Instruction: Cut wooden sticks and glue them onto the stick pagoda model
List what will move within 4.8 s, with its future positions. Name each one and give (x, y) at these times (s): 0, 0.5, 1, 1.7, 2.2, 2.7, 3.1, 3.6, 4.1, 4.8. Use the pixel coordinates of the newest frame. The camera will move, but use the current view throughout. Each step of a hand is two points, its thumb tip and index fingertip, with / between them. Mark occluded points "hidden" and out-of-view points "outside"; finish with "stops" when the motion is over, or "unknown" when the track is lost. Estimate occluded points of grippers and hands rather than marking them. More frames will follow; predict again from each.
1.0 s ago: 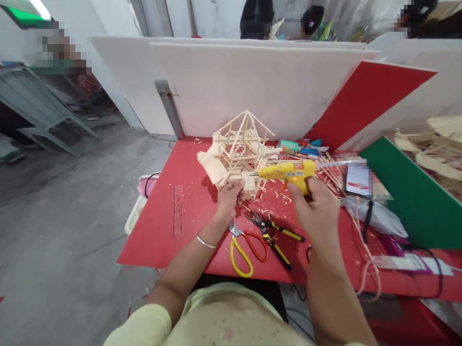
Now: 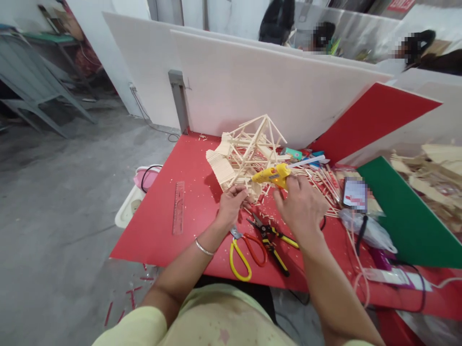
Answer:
yellow hot glue gun: (275, 176) (274, 176) (275, 177) (275, 172) (296, 181) (313, 232) stops
right hand: (279, 188)/(288, 177) (281, 188)/(285, 178) (282, 188)/(286, 178) (282, 184)/(283, 175) (287, 196)/(306, 194) (315, 241)/(318, 237) (275, 208)/(276, 208) (257, 196)/(261, 196) stops

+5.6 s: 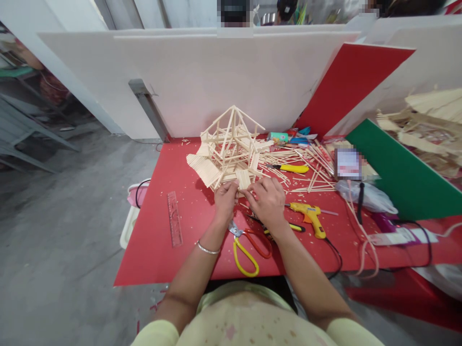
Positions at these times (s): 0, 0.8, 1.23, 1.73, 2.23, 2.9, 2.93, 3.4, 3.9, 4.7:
left hand: (239, 181)/(237, 193) (238, 181)/(237, 193) (238, 180)/(237, 193) (238, 181)/(237, 192) (233, 186)/(237, 193) (239, 206)/(236, 216) (239, 206)/(236, 216) (242, 207)/(240, 214) unknown
right hand: (245, 192)/(250, 191) (246, 191)/(249, 191) (246, 191)/(249, 191) (246, 192)/(249, 191) (256, 202)/(256, 197) (251, 222)/(249, 221) (251, 222)/(249, 221) (281, 209)/(278, 205) (291, 183)/(290, 180) (278, 178)/(276, 179)

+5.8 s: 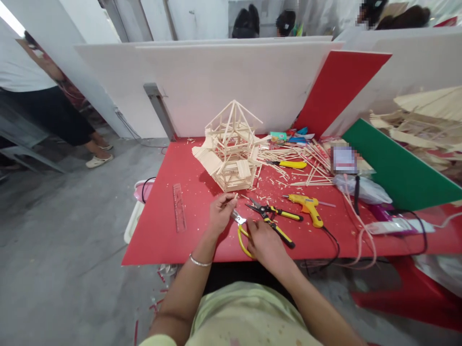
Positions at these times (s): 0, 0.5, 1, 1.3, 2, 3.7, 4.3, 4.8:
scissors with red and yellow handles: (243, 227) (254, 231) (260, 223) (259, 224) (261, 230) (242, 225) stops
long wooden stick: hidden hidden hidden hidden hidden hidden (309, 174) (246, 200)
short wooden stick piece: (235, 196) (232, 197) (237, 199) (236, 199) (234, 182) hidden hidden hidden
left hand: (236, 200)/(237, 199) (233, 198)/(233, 199) (239, 203)/(242, 203) (239, 203)/(241, 207) (236, 177)/(232, 179) (219, 195)/(218, 195) (222, 194)/(222, 195) (251, 206)/(253, 208)
right hand: (253, 239)/(248, 221) (255, 234)/(257, 220) (255, 225)/(258, 208) (253, 225)/(256, 209) (256, 234)/(256, 219) (274, 203)/(274, 198) (308, 178)/(309, 178) (246, 232)/(245, 230)

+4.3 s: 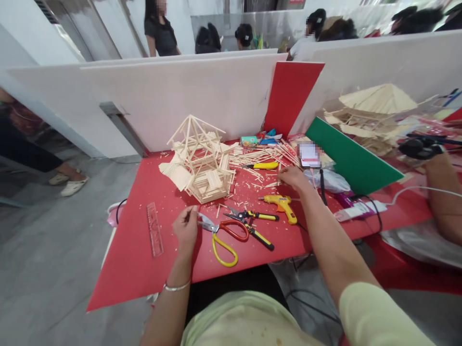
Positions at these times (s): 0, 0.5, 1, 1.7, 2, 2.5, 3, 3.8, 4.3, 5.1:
long wooden stick: (279, 174) (217, 211) (184, 212) (204, 216) (205, 207) (210, 208) (214, 211) stops
long wooden stick: hidden hidden (207, 224) (174, 207) stops
left hand: (195, 208)/(197, 208) (221, 217)/(226, 217) (185, 218)/(188, 214) (202, 197)/(205, 198) (204, 190)/(204, 193) (205, 184)/(209, 190) (207, 184)/(206, 194) (207, 181)/(206, 191) stops
right hand: (278, 178)/(279, 177) (220, 245)/(219, 242) (199, 238)/(199, 229) (210, 225)/(206, 222) (206, 217)/(202, 215) (209, 210)/(208, 214) (211, 195)/(209, 202) (210, 192)/(208, 199) stops

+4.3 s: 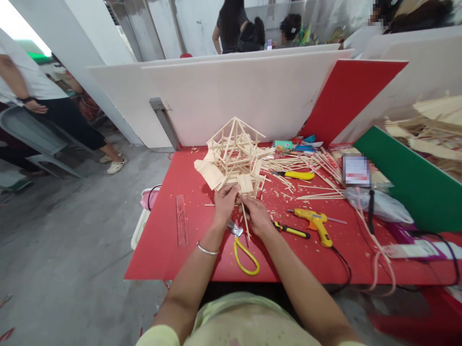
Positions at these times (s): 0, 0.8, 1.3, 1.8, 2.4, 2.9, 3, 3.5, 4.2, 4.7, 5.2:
black and yellow snips: (278, 228) (278, 228) (278, 228) (278, 228) (278, 228) (274, 232) (275, 231) (284, 242) (265, 241) stops
long wooden stick: (245, 218) (245, 217) (248, 225) (241, 218) (233, 210) (259, 217) (259, 215) (258, 207) (273, 213) (275, 214) (270, 213)
left hand: (241, 185)/(239, 194) (240, 186)/(238, 194) (238, 193)/(235, 203) (239, 222)/(237, 217) (216, 219)/(218, 219) (238, 230)/(239, 229) (240, 229)/(241, 229) (240, 225)/(239, 224) (247, 230)/(247, 232) (249, 233)/(249, 242) (251, 235)/(246, 243)
right hand: (242, 195)/(238, 203) (242, 195)/(239, 203) (241, 202)/(238, 211) (245, 222)/(252, 229) (247, 245)/(246, 230) (282, 255)/(284, 225) (281, 253)/(285, 225) (299, 285)/(278, 270) (268, 263)/(272, 235) (272, 264)/(269, 239) (274, 266)/(268, 239)

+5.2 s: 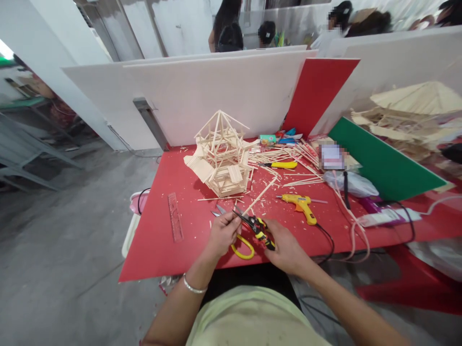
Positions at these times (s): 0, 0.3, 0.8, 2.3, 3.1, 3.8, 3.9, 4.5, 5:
scissors with red and yellow handles: (241, 237) (241, 237) (241, 237) (234, 229) (234, 232) (234, 235) (233, 235) (235, 239) (235, 239)
black and yellow snips: (258, 227) (260, 231) (262, 232) (274, 223) stops
short wooden stick piece: hidden hidden hidden (221, 218) (209, 218) (210, 219) (210, 219) (212, 222) (212, 223)
left hand: (243, 217)/(240, 227) (241, 223)/(240, 227) (236, 215)/(236, 222) (221, 218)/(220, 219) (212, 219)/(212, 222) (214, 221)/(215, 222) (214, 221)/(216, 222) (216, 224)/(218, 226) (216, 224)/(216, 228)
right hand: (267, 246)/(260, 222) (269, 246)/(259, 222) (273, 254)/(258, 233) (246, 243)/(238, 225) (230, 244)/(233, 220) (229, 245)/(231, 224) (229, 245)/(230, 225) (230, 245)/(230, 232) (230, 246)/(232, 229)

